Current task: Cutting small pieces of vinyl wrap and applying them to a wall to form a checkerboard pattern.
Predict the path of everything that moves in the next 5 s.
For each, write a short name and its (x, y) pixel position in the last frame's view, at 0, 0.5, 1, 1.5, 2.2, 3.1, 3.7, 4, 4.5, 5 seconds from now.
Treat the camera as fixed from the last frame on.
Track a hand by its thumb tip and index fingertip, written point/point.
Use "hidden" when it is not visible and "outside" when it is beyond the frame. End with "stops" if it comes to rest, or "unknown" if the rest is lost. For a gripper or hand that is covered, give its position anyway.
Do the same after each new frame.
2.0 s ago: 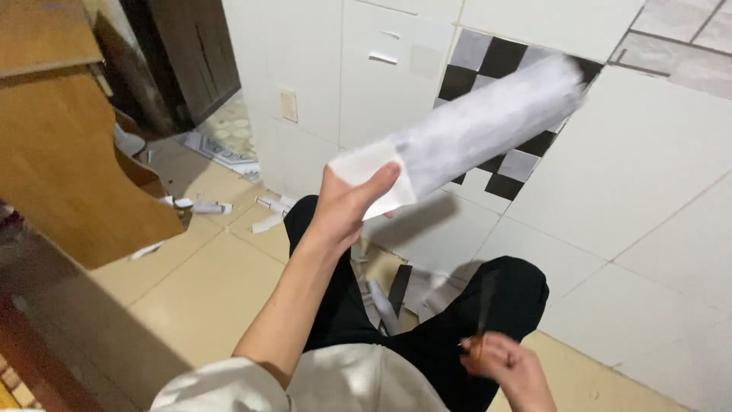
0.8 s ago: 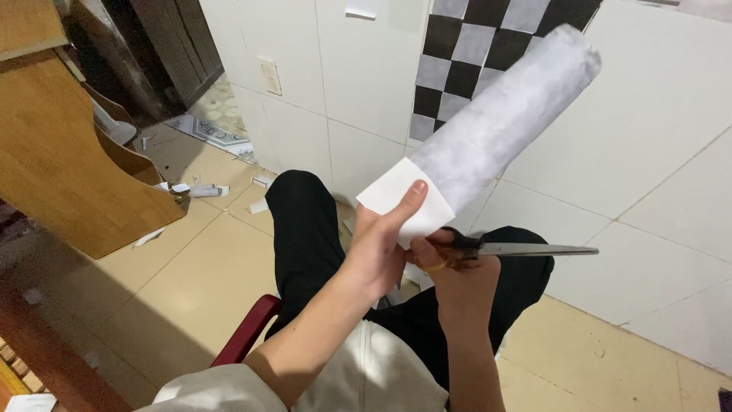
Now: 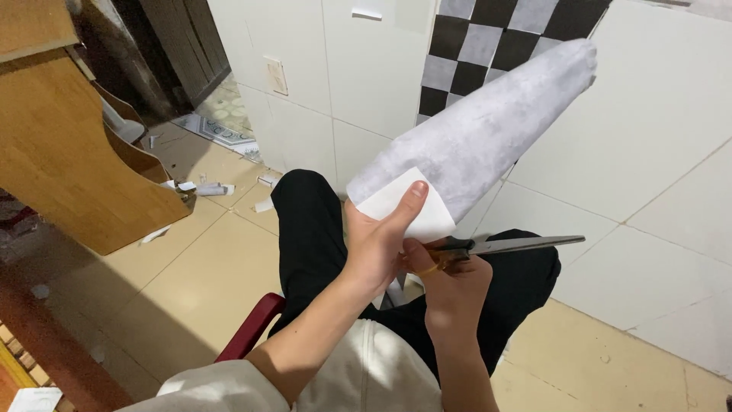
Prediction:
scissors with amber and black handles: (471, 248) (452, 245) (403, 273) (411, 276) (413, 272) (410, 272) stops
grey marbled vinyl sheet: (480, 135) (441, 111) (404, 92) (376, 130) (398, 140) (407, 134) (409, 133) stops
white paper square: (407, 207) (364, 187) (316, 182) (332, 194) (341, 202) stops
left hand: (421, 187)/(413, 172) (376, 164)/(367, 143) (327, 157)/(317, 135) (345, 166)/(345, 152) (360, 176)/(360, 162) (357, 179)/(359, 166) (355, 178)/(354, 176) stops
right hand: (408, 245)/(412, 244) (405, 258)/(416, 256) (384, 305)/(410, 313) (393, 304)/(417, 310) (392, 297)/(419, 311) (390, 296)/(420, 312) (389, 293)/(414, 312) (391, 291)/(424, 313) (389, 289)/(421, 311) (389, 288)/(428, 310)

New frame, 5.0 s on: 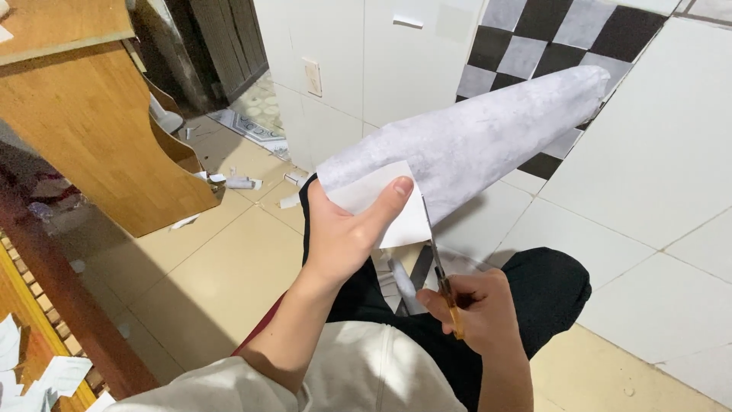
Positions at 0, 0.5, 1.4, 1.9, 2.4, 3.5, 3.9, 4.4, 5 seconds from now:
scissors with amber and black handles: (441, 275) (443, 276) (445, 272) (446, 272) (450, 276) (453, 276) (454, 275) (452, 277) (462, 282)
grey marbled vinyl sheet: (465, 140) (474, 137) (481, 146) (482, 148) (495, 157) (512, 172) (497, 162) (489, 161) (512, 171)
white paper square: (383, 204) (389, 206) (393, 213) (393, 213) (399, 219) (406, 229) (405, 228) (404, 229) (414, 237)
left hand: (405, 182)/(404, 176) (411, 184)/(409, 174) (416, 189)/(415, 171) (414, 188)/(414, 183) (423, 196)/(423, 175) (432, 204)/(425, 204) (432, 201)/(426, 172) (431, 203)/(427, 160) (442, 214)/(439, 169)
right hand: (418, 294)/(457, 320) (421, 295)/(451, 322) (423, 289)/(460, 319) (426, 289)/(458, 318) (429, 291)/(459, 319) (430, 288)/(460, 320) (429, 286)/(462, 319) (426, 290)/(457, 320) (434, 289)/(459, 319)

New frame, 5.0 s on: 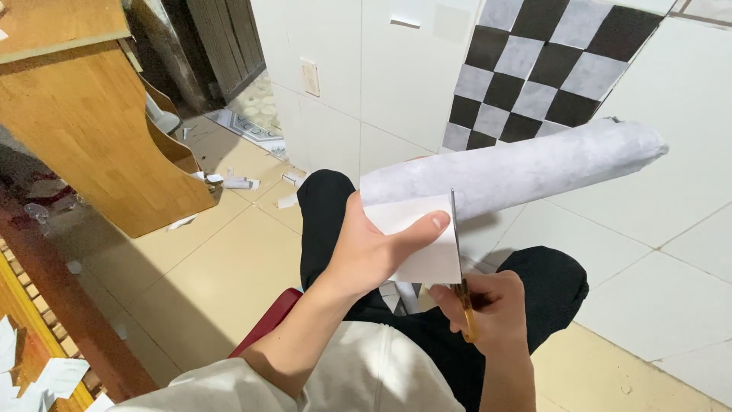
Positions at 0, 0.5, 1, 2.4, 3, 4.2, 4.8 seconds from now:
scissors with amber and black handles: (462, 283) (462, 281) (462, 281) (542, 272) (535, 267) (599, 326) (581, 326)
grey marbled vinyl sheet: (512, 172) (514, 169) (519, 169) (497, 227) (480, 231) (556, 235) (544, 236)
white paper square: (414, 238) (415, 237) (416, 239) (433, 257) (443, 271) (492, 249) (481, 253)
left hand: (442, 214)/(439, 170) (442, 212)/(441, 173) (444, 214)/(442, 178) (463, 247)/(475, 197) (475, 268)/(485, 218) (476, 245)/(462, 271) (495, 260)/(489, 283)
right hand: (434, 289)/(459, 319) (433, 285)/(459, 319) (433, 284)/(461, 319) (479, 273)/(487, 301) (476, 258)/(482, 265) (537, 272)/(532, 287) (528, 269)/(516, 287)

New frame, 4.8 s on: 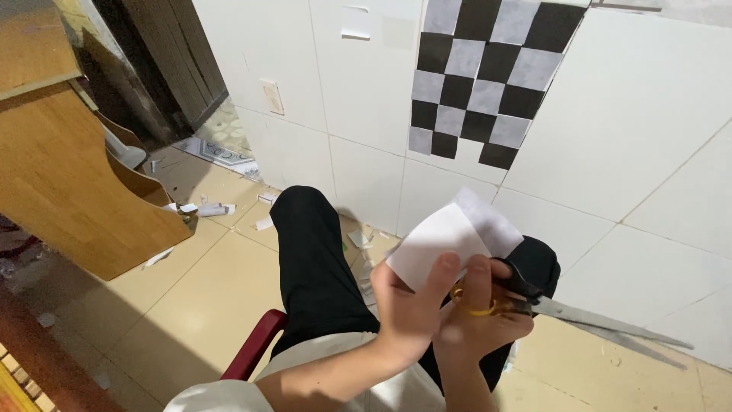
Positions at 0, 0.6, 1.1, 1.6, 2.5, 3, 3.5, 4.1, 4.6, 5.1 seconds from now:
scissors with amber and black handles: (538, 304) (529, 315) (474, 263) (392, 283) (413, 279) (411, 273) (407, 274) (393, 272) stops
grey marbled vinyl sheet: (492, 224) (488, 227) (423, 229) (385, 214) (431, 222) (448, 236) (469, 262) (417, 227) (403, 227) (399, 228)
white paper square: (438, 248) (431, 244) (395, 197) (378, 140) (397, 184) (381, 197) (376, 192) (358, 186) (350, 191) (344, 192)
left hand: (448, 253)/(446, 275) (442, 234)/(427, 266) (396, 186)/(403, 180) (378, 121)/(393, 120) (402, 169)/(402, 152) (384, 174)/(398, 213) (385, 176)/(383, 228) (355, 168)/(367, 168) (353, 168)/(366, 170) (349, 170)/(357, 166)
right hand: (484, 257)/(476, 276) (480, 262)/(478, 296) (427, 258)/(417, 273) (365, 317)/(377, 332) (385, 302)/(394, 311) (383, 298)/(387, 325) (378, 293)/(381, 303) (370, 298)/(372, 304) (374, 302)/(376, 316) (369, 301)/(382, 327)

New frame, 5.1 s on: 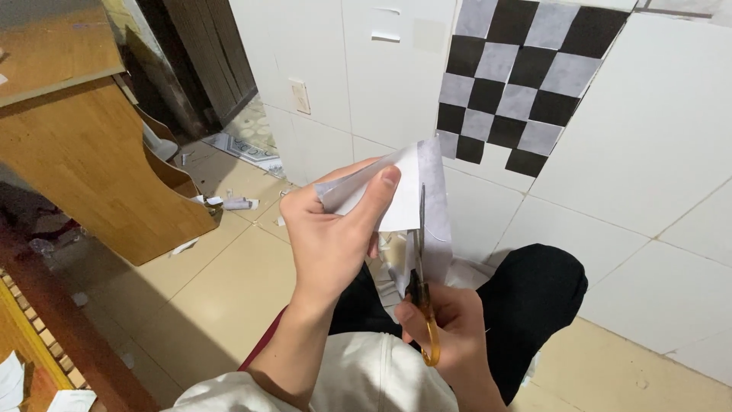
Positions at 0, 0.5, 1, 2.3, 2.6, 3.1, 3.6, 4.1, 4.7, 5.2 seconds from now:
scissors with amber and black handles: (419, 279) (424, 281) (425, 283) (418, 284) (417, 283) (429, 287) (432, 285) (434, 285) (440, 283) (444, 286)
grey marbled vinyl sheet: (436, 231) (451, 237) (438, 233) (426, 235) (410, 241) (420, 253) (419, 255) (421, 262) (422, 272) (424, 276)
white paper square: (382, 192) (381, 191) (375, 189) (366, 190) (365, 190) (381, 199) (384, 202) (389, 209) (399, 220) (404, 224)
left hand: (390, 171)/(396, 167) (397, 172)/(394, 213) (390, 167)/(368, 224) (384, 169)/(361, 225) (383, 170)/(359, 224) (397, 179)/(390, 215) (399, 183)/(403, 211) (405, 189)/(411, 206) (414, 199)/(420, 211) (417, 202)/(422, 222)
right hand: (397, 302)/(408, 329) (399, 305)/(405, 329) (406, 313)/(416, 345) (397, 307)/(420, 338) (394, 305)/(424, 341) (401, 304)/(430, 337) (404, 302)/(433, 339) (408, 300)/(429, 336) (415, 297)/(438, 337) (418, 298)/(433, 332)

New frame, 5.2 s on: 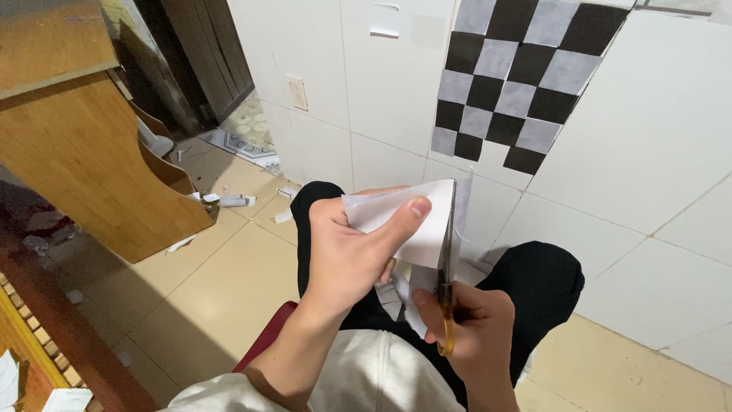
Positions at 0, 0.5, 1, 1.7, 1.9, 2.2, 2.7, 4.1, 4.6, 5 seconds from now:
scissors with amber and black handles: (445, 284) (446, 288) (443, 290) (444, 295) (447, 290) (453, 278) (550, 246) hidden hidden hidden
grey marbled vinyl sheet: (426, 275) (421, 280) (414, 286) (419, 290) (416, 295) (427, 291) hidden hidden hidden hidden
white paper square: (407, 222) (405, 225) (404, 227) (402, 231) (407, 237) (402, 226) (358, 211) (448, 162) (455, 162) (455, 164)
left hand: (420, 200)/(425, 220) (421, 203)/(423, 226) (424, 204)/(416, 236) (422, 209)/(420, 236) (427, 215)/(426, 235) (423, 208)/(424, 219) (370, 208)/(368, 210) (452, 158)/(443, 165) (461, 158)/(452, 166) (460, 159)/(455, 168)
right hand: (419, 296)/(434, 330) (420, 303)/(441, 339) (420, 303)/(436, 340) (419, 305)/(442, 341) (420, 301)/(442, 341) (427, 295)/(441, 336) (546, 285)/(517, 282) unknown

